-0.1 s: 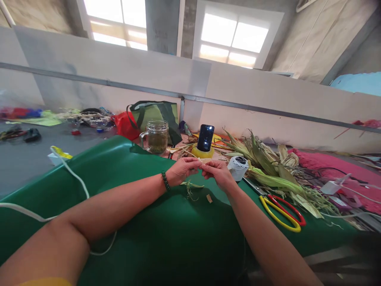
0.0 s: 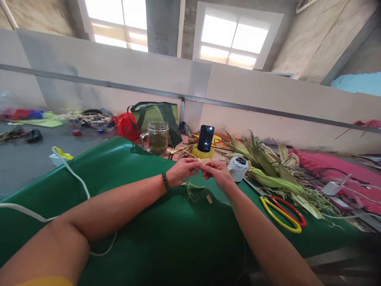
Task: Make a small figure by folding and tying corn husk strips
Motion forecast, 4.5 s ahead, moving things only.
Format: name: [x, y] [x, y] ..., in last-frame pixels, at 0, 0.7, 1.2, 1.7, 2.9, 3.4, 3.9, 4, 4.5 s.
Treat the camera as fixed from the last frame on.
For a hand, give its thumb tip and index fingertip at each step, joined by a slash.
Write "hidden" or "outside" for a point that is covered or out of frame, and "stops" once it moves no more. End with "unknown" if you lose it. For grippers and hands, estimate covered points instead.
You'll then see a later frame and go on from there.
scissors with red and yellow handles: [270, 203] [270, 203] [270, 203] [270, 203] hidden [276, 209] [264, 193] [252, 190] [229, 189]
small folded pale corn husk strip: [203, 161] [201, 162] [202, 162] [205, 163] [200, 157] stops
left hand: [204, 163]/[200, 164] [204, 165]/[199, 165] [202, 164]/[197, 162] [205, 166]/[199, 163] [202, 159]/[196, 158] [201, 157]/[195, 157] [198, 156]/[194, 155] [199, 155]/[194, 154] [205, 157]/[199, 158]

